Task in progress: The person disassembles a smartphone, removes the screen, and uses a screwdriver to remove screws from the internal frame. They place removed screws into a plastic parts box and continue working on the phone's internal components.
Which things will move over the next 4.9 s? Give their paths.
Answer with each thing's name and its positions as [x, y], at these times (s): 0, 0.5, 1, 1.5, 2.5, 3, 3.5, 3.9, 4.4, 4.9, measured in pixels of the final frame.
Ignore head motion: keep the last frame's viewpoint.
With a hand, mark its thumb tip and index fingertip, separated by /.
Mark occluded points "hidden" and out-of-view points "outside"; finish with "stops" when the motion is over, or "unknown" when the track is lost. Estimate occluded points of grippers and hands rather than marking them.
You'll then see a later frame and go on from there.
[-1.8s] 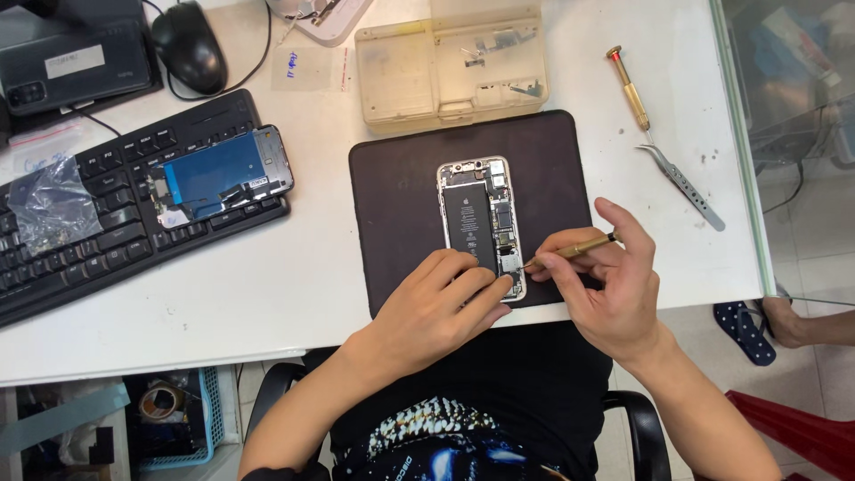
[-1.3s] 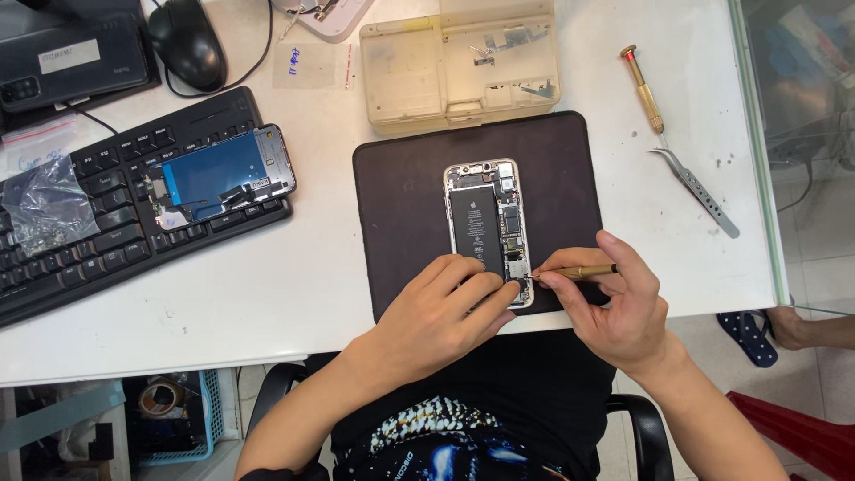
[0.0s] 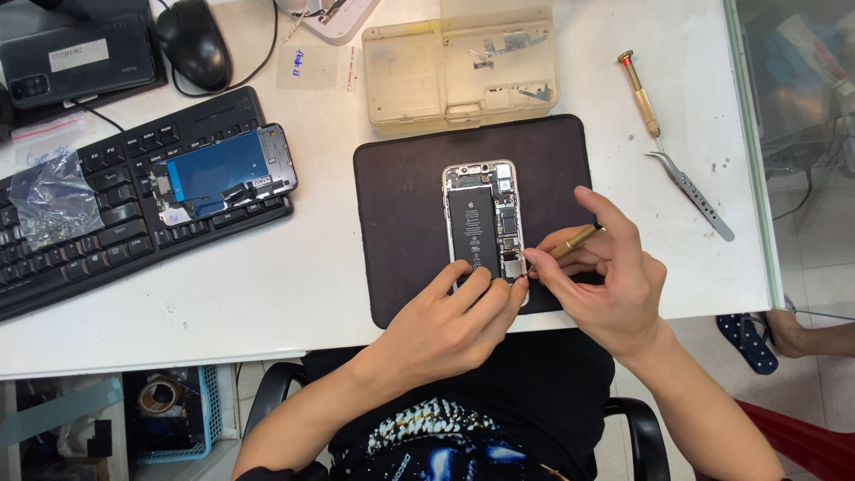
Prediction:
gold precision screwdriver with dark cap: [568, 246] [566, 254] [568, 249] [577, 252] [684, 48] outside outside [539, 4] [537, 137] [511, 149]
left hand: [502, 309]/[521, 277] [505, 311]/[520, 283] [506, 312]/[522, 280] [502, 314]/[519, 283] [422, 168]/[423, 135] [417, 66]/[420, 42] [420, 73]/[424, 48] [421, 78]/[425, 51] [446, 195]/[438, 163] [450, 203]/[446, 186]
right hand: [533, 251]/[580, 189] [521, 264]/[576, 207] [520, 262]/[577, 198] [533, 260]/[595, 198] [617, 64]/[717, 5] outside [510, 5]/outside [516, 7]/outside [520, 133]/[559, 68] [493, 150]/[531, 91]

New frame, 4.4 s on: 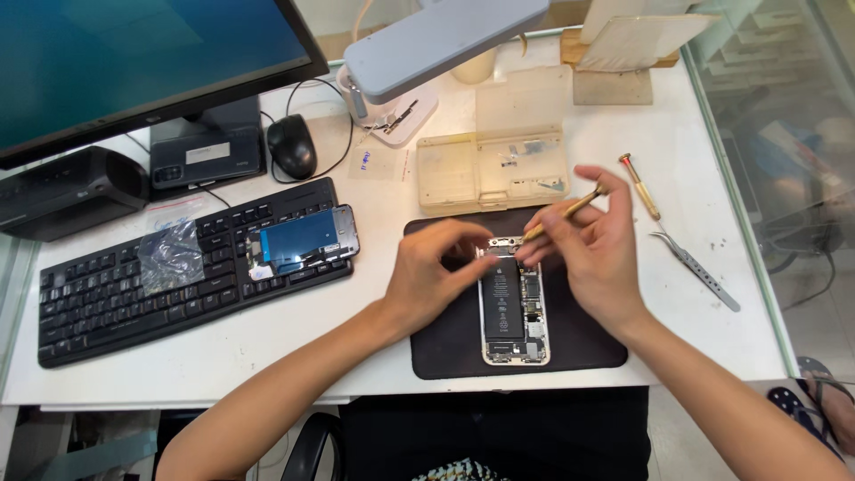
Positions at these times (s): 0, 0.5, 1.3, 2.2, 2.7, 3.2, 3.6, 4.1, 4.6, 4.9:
gold precision screwdriver with dark cap: [564, 214] [544, 222] [540, 224] [536, 226] [534, 229] [612, 313] [591, 320] [577, 324] hidden hidden
left hand: [491, 257]/[486, 232] [494, 264]/[491, 251] [490, 263]/[490, 251] [490, 263]/[490, 250] [494, 267]/[489, 252] [526, 363]/[527, 335] [556, 360]/[554, 332] [554, 361]/[543, 340] [549, 359]/[546, 343] [544, 354]/[547, 338]
right hand: [550, 210]/[577, 167] [530, 222]/[557, 181] [525, 224]/[550, 183] [521, 228]/[545, 185] [521, 228]/[545, 185] [589, 317]/[632, 273] [568, 330]/[602, 290] [557, 339]/[583, 295] [548, 341]/[565, 309] [547, 333]/[559, 297]

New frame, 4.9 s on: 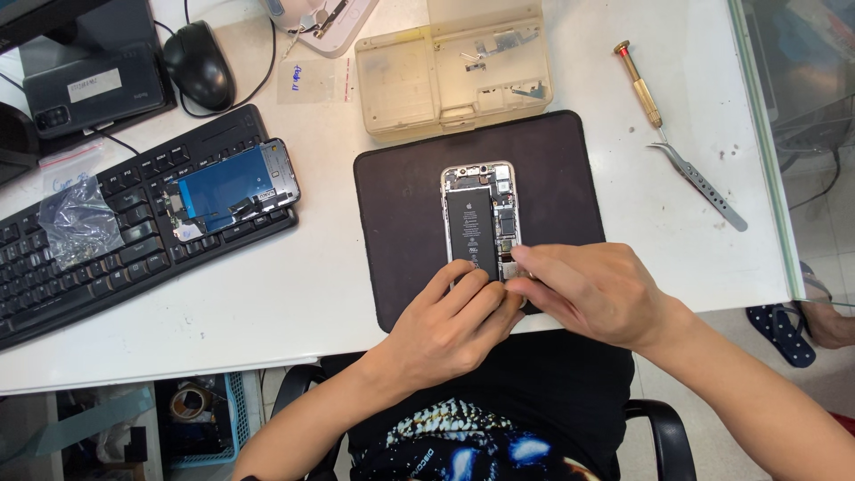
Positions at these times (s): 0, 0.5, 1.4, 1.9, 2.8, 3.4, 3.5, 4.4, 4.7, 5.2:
gold precision screwdriver with dark cap: hidden hidden [525, 276] [532, 279] [547, 274] [551, 269] [548, 270] hidden hidden [529, 283]
right hand: [512, 288]/[522, 251] [518, 281]/[522, 253] [510, 283]/[527, 248] [523, 281]/[536, 252] [527, 271]/[547, 236] [526, 272]/[551, 233] [524, 274]/[549, 235] [518, 296]/[519, 275] [513, 297]/[512, 276] [530, 286]/[539, 261]

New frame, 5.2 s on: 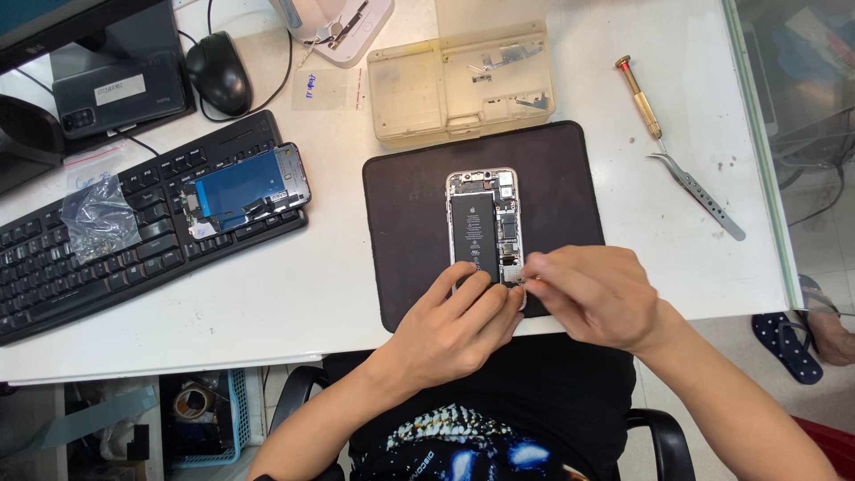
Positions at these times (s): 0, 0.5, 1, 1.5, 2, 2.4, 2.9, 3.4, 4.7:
gold precision screwdriver with dark cap: [530, 278] [554, 273] [542, 275] hidden hidden hidden hidden hidden [556, 269]
right hand: [531, 282]/[539, 256] [545, 271]/[564, 234] [528, 280]/[544, 248] [516, 287]/[512, 266] [528, 282]/[515, 262] [518, 286]/[508, 269] [530, 281]/[512, 261] [524, 286]/[509, 270] [538, 274]/[556, 241]

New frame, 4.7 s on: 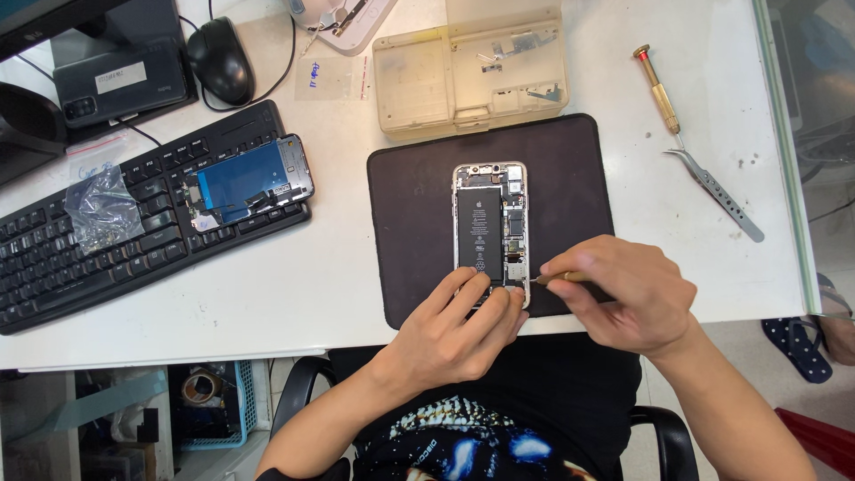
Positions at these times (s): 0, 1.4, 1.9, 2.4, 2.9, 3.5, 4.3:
gold precision screwdriver with dark cap: [564, 277] [598, 253] [660, 198] outside [503, 16] [498, 23] [511, 73]
left hand: [521, 313]/[515, 290] [521, 319]/[510, 276] [523, 337]/[521, 289] [428, 175]/[420, 146] [438, 216]/[437, 186] [440, 220]/[441, 191] [422, 195]/[405, 144]
right hand: [544, 280]/[565, 249] [592, 246]/[629, 204] [644, 187]/[705, 133] [532, 5]/outside [508, 16]/outside [502, 23]/outside [510, 62]/outside

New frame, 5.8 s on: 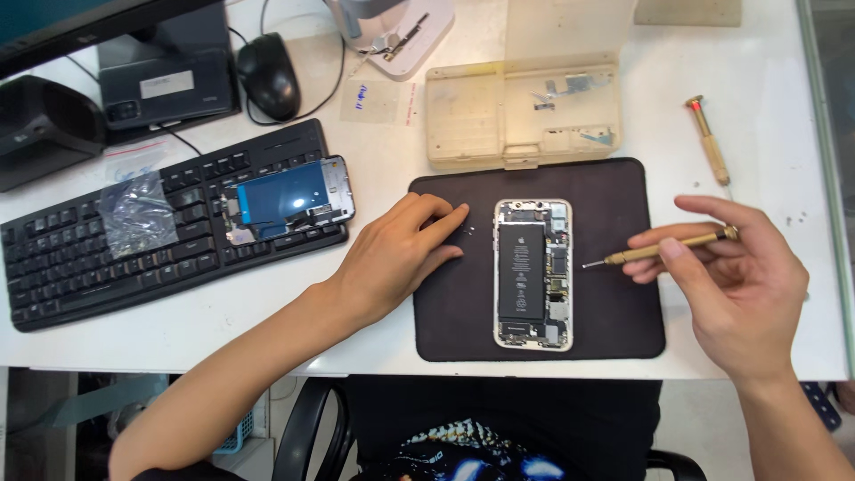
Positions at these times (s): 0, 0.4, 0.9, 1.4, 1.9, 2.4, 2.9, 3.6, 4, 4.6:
gold precision screwdriver with dark cap: [661, 249] [567, 207] [516, 185] [506, 194] [472, 228] [536, 234] [627, 285] [576, 287] stops
left hand: [454, 255]/[462, 216] [443, 246]/[448, 217] [437, 249]/[443, 228] [422, 241]/[428, 220] [419, 235]/[422, 212] [447, 249]/[453, 228] [507, 312]/[500, 289] [512, 316]/[506, 298] [510, 314]/[506, 302] [510, 316]/[506, 305]
right hand: [668, 237]/[676, 197] [559, 218]/[579, 151] [506, 193]/[520, 127] [502, 202]/[506, 146] [475, 233]/[469, 184] [538, 239]/[550, 172] [630, 288]/[664, 244] [580, 283]/[596, 238] stops

